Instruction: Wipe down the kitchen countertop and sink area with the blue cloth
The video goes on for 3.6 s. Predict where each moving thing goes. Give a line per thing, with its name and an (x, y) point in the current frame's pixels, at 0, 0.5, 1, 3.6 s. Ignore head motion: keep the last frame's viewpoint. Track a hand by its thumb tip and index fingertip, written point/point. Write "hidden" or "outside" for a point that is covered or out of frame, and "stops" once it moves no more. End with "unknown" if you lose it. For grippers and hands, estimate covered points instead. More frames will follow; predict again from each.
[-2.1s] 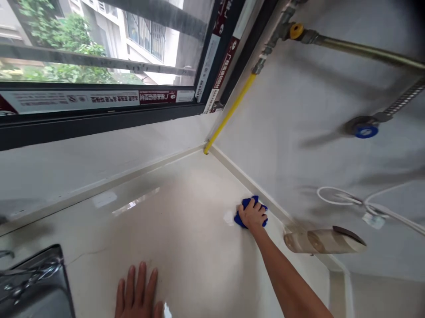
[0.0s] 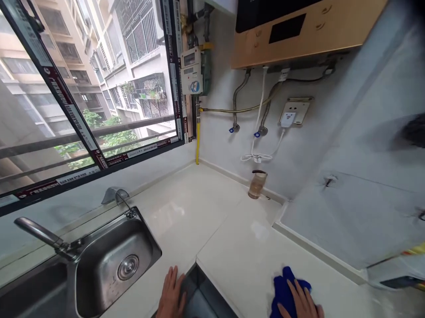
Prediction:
blue cloth: (288, 292) (232, 255) (168, 226) (178, 198)
left hand: (178, 292)/(183, 274) (131, 315)/(131, 295) outside unknown
right hand: (280, 301)/(290, 279) (220, 254)/(229, 237) (162, 231)/(166, 220) (173, 200)/(178, 193)

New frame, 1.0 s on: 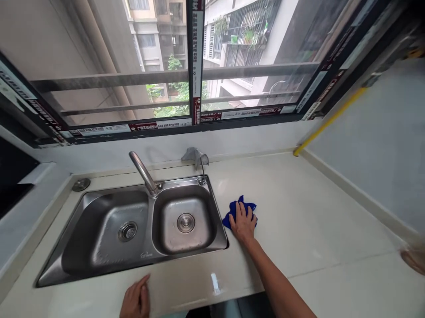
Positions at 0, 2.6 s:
blue cloth: (239, 213) (256, 185)
right hand: (232, 215)/(238, 204) (250, 185)/(257, 179)

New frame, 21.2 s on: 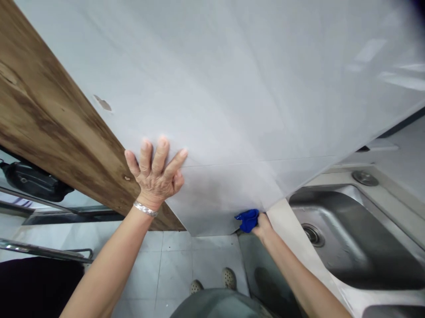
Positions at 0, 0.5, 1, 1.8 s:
blue cloth: (248, 220) (192, 227) (245, 218) (297, 192)
left hand: (180, 171)/(182, 151) (177, 170)/(181, 151) (177, 166)/(183, 148) (172, 163)/(182, 147)
right hand: (252, 210)/(251, 213) (197, 214)/(195, 220) (247, 209)/(249, 210) (308, 189)/(316, 179)

